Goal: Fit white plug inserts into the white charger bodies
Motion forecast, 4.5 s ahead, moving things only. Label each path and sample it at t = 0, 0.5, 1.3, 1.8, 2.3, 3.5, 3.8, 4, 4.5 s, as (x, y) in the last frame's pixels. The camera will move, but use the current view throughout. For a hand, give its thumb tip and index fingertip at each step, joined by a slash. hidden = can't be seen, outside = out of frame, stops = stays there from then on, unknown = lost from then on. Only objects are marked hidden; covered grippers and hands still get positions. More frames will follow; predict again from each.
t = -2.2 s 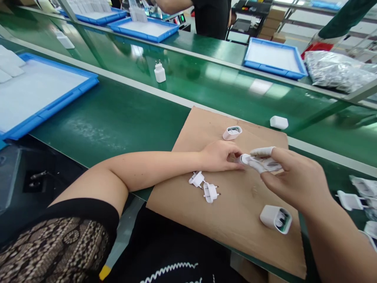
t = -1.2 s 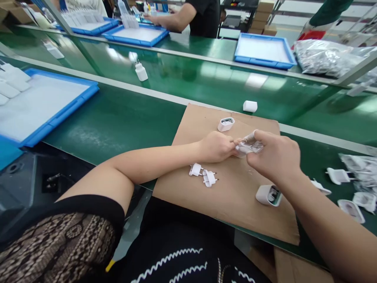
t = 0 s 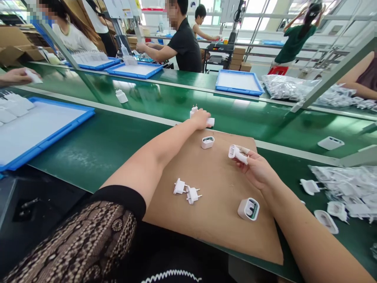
white charger body: (210, 122) (218, 153) (218, 161) (206, 163) (202, 163) (199, 113) (198, 115) (141, 103) (141, 103)
white plug insert: (234, 152) (240, 152) (232, 153) (207, 160) (198, 161) (199, 109) (198, 111) (140, 99) (140, 99)
bunch of white plug inserts: hidden hidden hidden hidden hidden (292, 176) (282, 171) (298, 166) (276, 151)
left hand: (210, 128)/(211, 118) (221, 155)/(227, 151) (217, 179)/(224, 152) (224, 178)/(219, 166) (223, 176)/(216, 168) (203, 117)/(198, 117) (199, 119)/(195, 115) (204, 123)/(202, 119) (211, 150)/(210, 143)
right hand: (235, 155)/(233, 148) (240, 155)/(243, 145) (231, 155)/(234, 150) (232, 166)/(221, 157) (231, 168)/(229, 175) (280, 179)/(284, 171) (280, 173)/(280, 170) (295, 168)/(298, 166) (280, 138)/(265, 140)

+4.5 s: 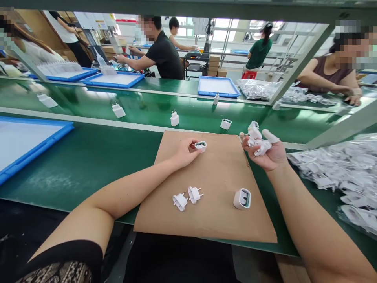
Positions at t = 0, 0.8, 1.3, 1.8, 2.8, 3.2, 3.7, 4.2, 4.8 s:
white charger body: (200, 146) (207, 156) (206, 155) (204, 157) (199, 155) (194, 120) (129, 112) stops
white charger body: (226, 123) (226, 123) (226, 123) (226, 123) (226, 123) (226, 123) (179, 113) (166, 118) (198, 148)
bunch of white plug inserts: (257, 143) (232, 160) (231, 167) (229, 161) (217, 154) (230, 152) (226, 151) (222, 154) (222, 154)
left hand: (202, 150)/(200, 144) (209, 164)/(209, 156) (209, 163)/(209, 157) (210, 165)/(211, 158) (212, 163)/(211, 155) (198, 125)/(196, 126) (173, 120)/(171, 114) (170, 122)/(165, 115) (201, 154)/(203, 149)
right hand: (259, 132)/(247, 135) (229, 165)/(224, 151) (231, 168)/(227, 166) (235, 163)/(229, 160) (217, 160)/(214, 156) (224, 147)/(222, 142) (218, 146)/(218, 143) (215, 155)/(214, 149) (213, 156)/(213, 149)

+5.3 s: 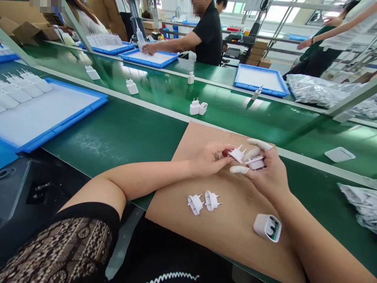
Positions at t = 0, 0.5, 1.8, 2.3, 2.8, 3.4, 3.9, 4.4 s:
white charger body: (227, 154) hidden (228, 159) (218, 115) (200, 109) stops
white charger body: (203, 108) (203, 108) (203, 108) (203, 108) (211, 126) (220, 147) (225, 152) (226, 156)
bunch of white plug inserts: (249, 159) (249, 165) (237, 159) (262, 162) (245, 159) (251, 157) (249, 157) (236, 156)
left hand: (234, 159)/(239, 152) (232, 164)/(241, 154) (234, 164)/(231, 152) (218, 121)/(215, 123) unknown
right hand: (236, 162)/(246, 143) (241, 165)/(237, 155) (241, 163)/(244, 167) (254, 148)/(254, 149) (244, 164)/(235, 149) (247, 160)/(241, 145) (245, 160)/(242, 149) (243, 161)/(239, 161)

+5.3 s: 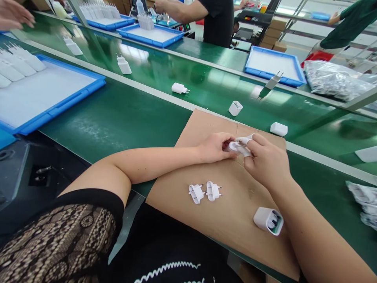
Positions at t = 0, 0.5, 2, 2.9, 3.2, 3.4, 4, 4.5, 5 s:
white charger body: (232, 147) (241, 152) (123, 74) stops
white charger body: (236, 108) (236, 108) (245, 134) (224, 153) (224, 152) (221, 154) (232, 165) (237, 104) (171, 87)
white charger body: (279, 129) (279, 129) (279, 129) (279, 129) (279, 129) (279, 129) (279, 129) (279, 129) (195, 95)
bunch of white plug inserts: (240, 145) (242, 146) (258, 144) (234, 146) (235, 146) (234, 148) (237, 149) hidden hidden
white plug insert: (196, 193) (196, 193) (196, 193) (196, 193) (196, 193) (196, 193) (196, 193) (195, 187) (228, 193)
white plug insert: (213, 190) (213, 190) (213, 190) (213, 190) (213, 190) (213, 190) (213, 190) (220, 181) (227, 171)
left hand: (237, 157)/(237, 146) (236, 156)/(233, 142) (221, 123)/(228, 110) (234, 157)/(232, 150) (234, 157)/(233, 150) (233, 156)/(233, 150) (234, 156)/(230, 147) (228, 108)/(226, 107) (193, 102)/(193, 91)
right hand: (251, 153)/(249, 154) (246, 153)/(248, 156) (251, 150)/(250, 138) (246, 149)/(233, 142) (250, 151)/(236, 147) (249, 152)/(237, 152) (245, 151)/(238, 144) (199, 195)/(197, 173) (228, 179)/(223, 167)

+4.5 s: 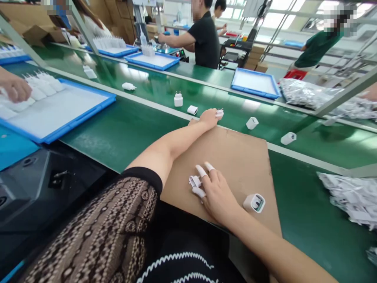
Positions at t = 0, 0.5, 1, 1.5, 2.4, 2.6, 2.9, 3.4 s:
white charger body: (219, 114) (175, 104) stops
white charger body: (192, 110) (189, 108) (217, 138) (225, 156) stops
white plug insert: (194, 182) (220, 180) (246, 150) (238, 149) (233, 149) (235, 149) (227, 151) (225, 154)
white plug insert: (214, 175) (219, 165) (253, 158) (250, 151) (244, 154) (245, 155) (246, 155) (238, 156)
left hand: (219, 118)/(217, 117) (190, 114)/(190, 105) (221, 136)/(220, 135) (225, 163)/(224, 153) (226, 168)/(231, 152) (226, 166)/(226, 147) (225, 161)/(225, 153) (226, 160)/(225, 148)
right hand: (197, 189)/(196, 170) (218, 168)/(215, 162) (242, 151)/(238, 146) (242, 154)/(240, 144) (238, 156)/(236, 147) (240, 155)/(239, 145) (237, 154)/(231, 147) (237, 157)/(230, 152)

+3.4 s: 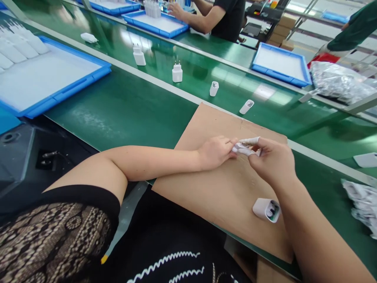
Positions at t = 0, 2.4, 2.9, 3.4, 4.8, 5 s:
white charger body: (236, 149) (192, 78) (192, 78) (191, 73) (245, 38) (245, 38)
white charger body: (214, 89) (197, 58) (215, 99) hidden hidden (310, 132)
white charger body: (247, 106) (247, 106) (247, 106) (247, 106) hidden (310, 128)
bunch of white plug inserts: hidden (336, 210) hidden hidden outside outside
left hand: (238, 154)/(239, 141) (210, 67)/(207, 61) (212, 104)/(214, 94) (196, 82)/(194, 76) unknown
right hand: (253, 153)/(245, 146) (321, 208)/(326, 213) unknown

